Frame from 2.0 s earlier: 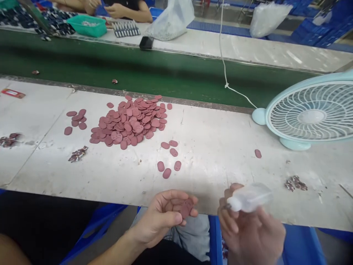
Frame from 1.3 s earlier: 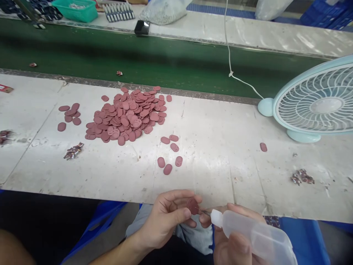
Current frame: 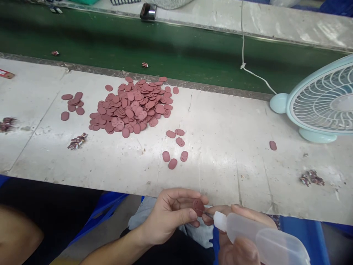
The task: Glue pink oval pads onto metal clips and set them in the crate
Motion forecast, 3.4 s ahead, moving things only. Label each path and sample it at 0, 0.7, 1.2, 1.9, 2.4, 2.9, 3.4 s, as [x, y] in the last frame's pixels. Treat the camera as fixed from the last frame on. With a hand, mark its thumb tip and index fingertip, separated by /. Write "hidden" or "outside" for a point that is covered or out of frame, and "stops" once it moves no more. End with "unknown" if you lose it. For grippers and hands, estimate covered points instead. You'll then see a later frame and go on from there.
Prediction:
clear plastic glue bottle: [259, 239] [260, 233] [272, 193] hidden hidden [253, 167] [253, 167]
pink oval pad: [197, 207] [198, 208] [193, 202] [162, 169] [161, 169] [167, 185] [175, 201]
small metal clip: [145, 65] [145, 65] [145, 65] [145, 65] [168, 51] [173, 196] [180, 200]
left hand: [198, 213]/[200, 196] [199, 214]/[202, 198] [193, 207]/[194, 192] [156, 172]/[163, 167] [155, 170]/[162, 165] [161, 188]/[164, 179] [175, 202]/[174, 197]
right hand: [232, 237]/[228, 204] [243, 218]/[240, 205] [296, 203]/[263, 189] [179, 73]/[182, 84] [167, 61]/[172, 64] [174, 196]/[176, 191] [179, 202]/[176, 196]

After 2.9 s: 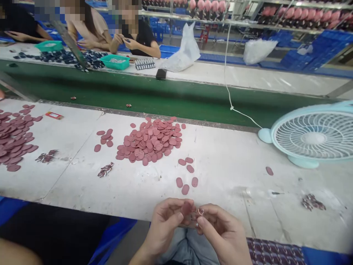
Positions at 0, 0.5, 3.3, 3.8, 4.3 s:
pink oval pad: [186, 209] [195, 224] outside outside hidden
small metal clip: [199, 213] [199, 219] outside outside hidden
left hand: [183, 212]/[183, 203] [194, 226]/[193, 221] unknown
right hand: [197, 216]/[195, 214] [200, 224]/[196, 220] outside outside outside/[316, 261]

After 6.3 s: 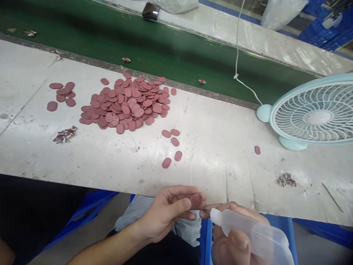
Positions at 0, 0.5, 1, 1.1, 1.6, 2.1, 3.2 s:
clear plastic glue bottle: [252, 234] [243, 182] [210, 146] stops
pink oval pad: [195, 200] [190, 192] [177, 173] [179, 173] [177, 172] [187, 186] [190, 199]
small metal clip: [202, 82] [202, 82] [202, 82] [202, 82] [231, 76] [195, 190] [196, 197]
left hand: [194, 200]/[198, 191] [187, 190]/[193, 183] [173, 170]/[180, 166] [173, 170]/[180, 167] [171, 169]/[180, 166] [182, 187]/[186, 182] [186, 200]/[187, 205]
right hand: [240, 224]/[239, 208] [253, 168]/[234, 166] [257, 142]/[240, 151] [257, 112]/[243, 125] [228, 75]/[230, 78] [200, 193]/[198, 191] [194, 202]/[194, 196]

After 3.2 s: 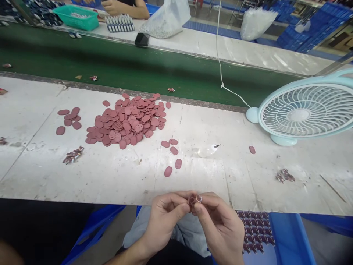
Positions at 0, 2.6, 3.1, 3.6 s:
small metal clip: [171, 90] [171, 90] [171, 90] [183, 76]
left hand: [189, 205]/[190, 209] [168, 178]/[168, 173] [166, 174]/[171, 171] unknown
right hand: [196, 205]/[195, 200] [302, 239]/[299, 237] [215, 97]/[216, 94] [184, 92]/[185, 89]

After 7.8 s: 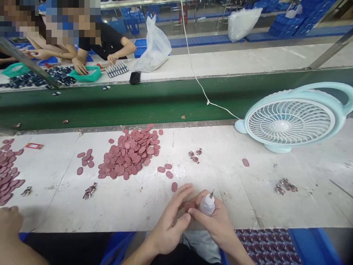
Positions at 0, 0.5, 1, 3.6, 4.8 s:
clear plastic glue bottle: [207, 205] [202, 224] [217, 218] [236, 219] [198, 185]
pink oval pad: [189, 207] [190, 230] [179, 203] [189, 202] [177, 199]
left hand: [187, 211]/[192, 192] [193, 227]/[191, 226] [179, 206]/[179, 196] [187, 203]/[190, 196] [173, 201]/[176, 193]
right hand: [190, 208]/[198, 208] [195, 239]/[196, 227] [217, 227]/[225, 206] [197, 221]/[200, 198] [200, 183]/[186, 185]

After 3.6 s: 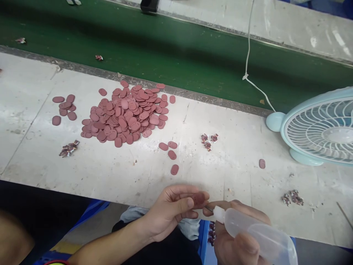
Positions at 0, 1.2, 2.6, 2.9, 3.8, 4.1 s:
clear plastic glue bottle: [255, 234] [206, 176] [205, 171] stops
pink oval pad: [198, 199] [184, 193] [169, 184] [176, 188] [194, 216] [197, 219]
small metal clip: [99, 57] [99, 57] [136, 30] [205, 213] [197, 211] [199, 214]
left hand: [195, 199]/[199, 190] [179, 195]/[184, 185] [165, 178]/[171, 170] [173, 191]/[175, 182] [191, 218]/[189, 222] [194, 221]/[192, 226]
right hand: [208, 228]/[214, 198] [214, 177]/[198, 177] [152, 67]/[155, 73] [207, 212]/[198, 206] [201, 223]/[194, 218] [204, 226]/[199, 221]

